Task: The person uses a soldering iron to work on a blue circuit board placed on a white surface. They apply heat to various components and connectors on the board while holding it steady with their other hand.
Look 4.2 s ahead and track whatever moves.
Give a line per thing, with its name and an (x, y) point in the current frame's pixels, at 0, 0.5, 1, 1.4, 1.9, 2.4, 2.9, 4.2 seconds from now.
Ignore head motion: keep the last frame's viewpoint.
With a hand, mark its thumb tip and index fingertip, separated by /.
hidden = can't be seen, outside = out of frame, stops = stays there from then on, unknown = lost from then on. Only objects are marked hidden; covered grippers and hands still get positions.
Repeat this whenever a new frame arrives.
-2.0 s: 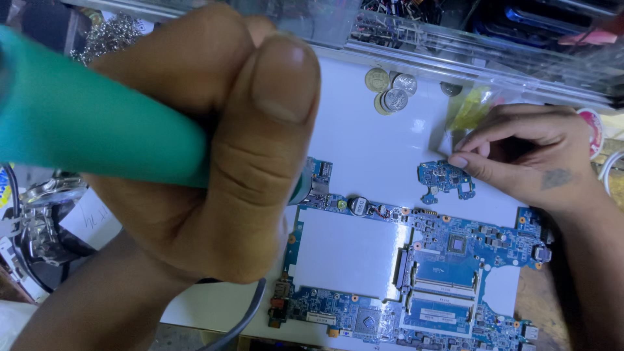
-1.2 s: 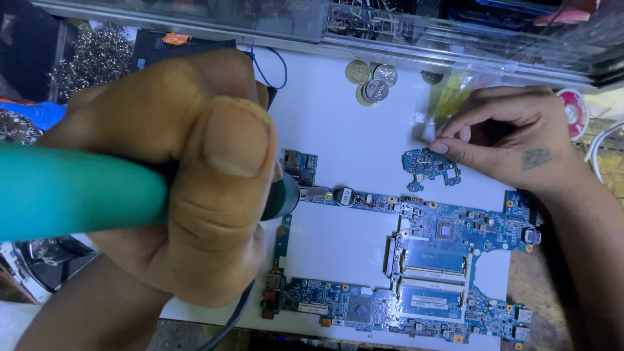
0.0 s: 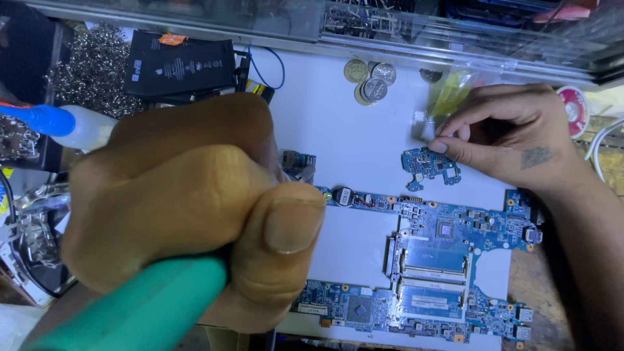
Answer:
green-handled soldering iron: (210, 271) (212, 277) (214, 292) (220, 290) (215, 280) (214, 268) (209, 268) (208, 240)
left hand: (325, 232)/(279, 242) (336, 203)/(268, 246) (338, 204)/(268, 239) (348, 216)/(276, 234) (352, 210)/(275, 243) (338, 196)/(244, 250) (332, 188)/(243, 243) (310, 169)/(230, 227)

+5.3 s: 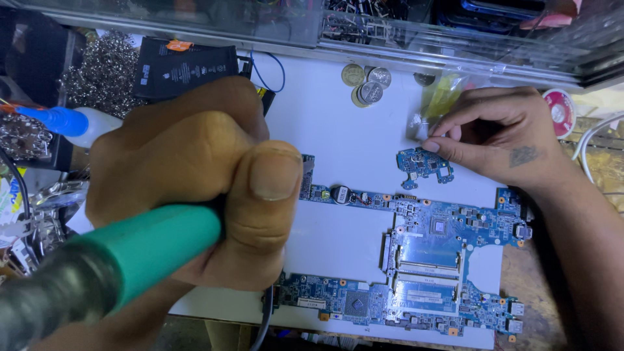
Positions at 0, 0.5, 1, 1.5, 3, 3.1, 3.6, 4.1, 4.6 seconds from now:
green-handled soldering iron: (205, 224) (204, 222) (200, 221) (200, 215) (188, 204) (187, 207) (190, 203) (200, 200) (186, 203)
left hand: (305, 153)/(235, 203) (310, 155)/(228, 205) (301, 152)/(231, 203) (293, 137)/(223, 195) (275, 129)/(221, 182) (279, 130)/(216, 186) (276, 127)/(223, 186) (280, 129)/(205, 193) (269, 124)/(222, 178)

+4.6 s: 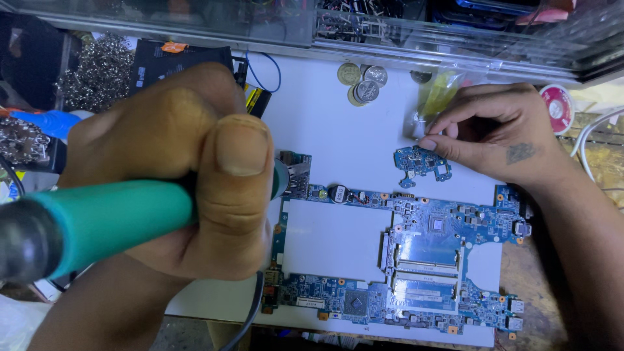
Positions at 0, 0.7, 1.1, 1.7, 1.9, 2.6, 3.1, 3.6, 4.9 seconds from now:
green-handled soldering iron: (180, 204) (181, 204) (178, 206) (171, 199) (171, 195) (170, 187) (154, 137) (165, 111) (274, 289)
left hand: (261, 124)/(216, 178) (260, 122)/(213, 184) (258, 122)/(218, 179) (241, 122)/(214, 176) (236, 120)/(214, 176) (215, 120)/(206, 167) (189, 72)/(218, 126) (209, 46)/(210, 126) (366, 234)/(282, 261)
right hand: (430, 148)/(431, 137) (430, 147)/(431, 136) (430, 149)/(432, 138) (429, 149)/(431, 138) (428, 149)/(429, 138) (427, 148)/(433, 135) (431, 142)/(436, 130) (432, 135)/(436, 127) (435, 127)/(437, 120)

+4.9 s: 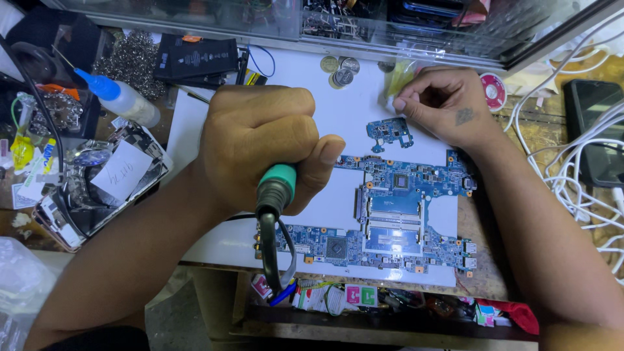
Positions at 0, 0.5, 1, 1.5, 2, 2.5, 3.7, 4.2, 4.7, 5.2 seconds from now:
green-handled soldering iron: (280, 178) (278, 184) (272, 168) (274, 173) (271, 176) (276, 181) (236, 112) (230, 54) (237, 53) (246, 58)
left hand: (342, 137)/(285, 158) (344, 141)/(286, 164) (338, 129)/(280, 149) (339, 131)/(281, 151) (338, 134)/(282, 155) (341, 137)/(284, 160) (287, 67)/(244, 116) outside/(208, 23) outside/(220, 32) (196, 6)/(227, 50)
right hand: (398, 107)/(400, 101) (397, 107)/(399, 102) (396, 107)/(399, 102) (396, 107)/(399, 101) (395, 106)/(398, 103) (394, 105)/(399, 102) (395, 103)/(401, 103) (396, 103)/(402, 101) (398, 98)/(402, 96) (400, 94)/(403, 96)

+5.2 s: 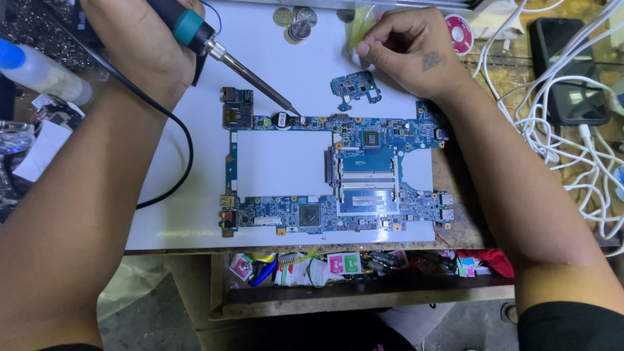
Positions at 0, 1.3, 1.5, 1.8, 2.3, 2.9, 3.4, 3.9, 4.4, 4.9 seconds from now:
green-handled soldering iron: (180, 20) (181, 16) (180, 16) (180, 18) (174, 3) (43, 161) (116, 78) (150, 85) (186, 93) (179, 108)
left hand: outside/(156, 10) outside/(162, 2) outside/(162, 1) outside/(161, 1) outside outside/(6, 164) (29, 12)/(48, 27) unknown
right hand: (361, 51)/(365, 53) (360, 49)/(362, 52) (359, 51)/(360, 51) (359, 51)/(361, 51) (360, 51)/(360, 51) (360, 56)/(360, 54) (310, 252)/(315, 200) (318, 249)/(320, 205) (291, 337)/(271, 319) (282, 327)/(255, 311)

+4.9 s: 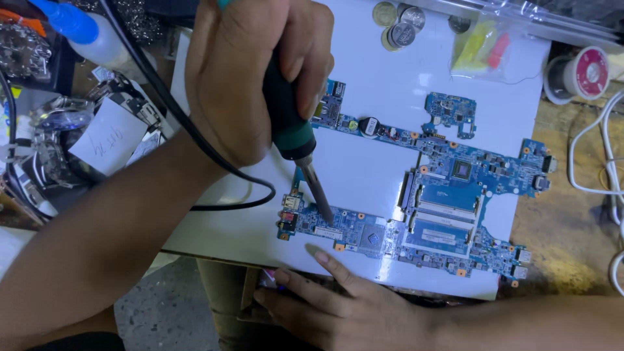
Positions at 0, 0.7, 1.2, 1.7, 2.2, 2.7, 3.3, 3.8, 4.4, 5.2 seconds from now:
green-handled soldering iron: (287, 115) (299, 122) (297, 124) (294, 125) (296, 127) (300, 128) (303, 129) (300, 128) stops
left hand: outside/(282, 76) (285, 28)/(292, 92) (288, 31)/(298, 94) (278, 33)/(297, 88) (282, 27)/(296, 92) (284, 32)/(293, 97) (296, 34)/(295, 98) (285, 33)/(291, 98) (272, 36)/(287, 97) (285, 33)/(281, 96)
right hand: (308, 335)/(283, 310) (308, 338)/(274, 299) (310, 335)/(274, 296) (311, 331)/(276, 296) (312, 334)/(276, 296) (312, 329)/(276, 294) (316, 326)/(280, 290) (316, 327)/(280, 289) (317, 327)/(282, 291) (316, 324)/(285, 294)

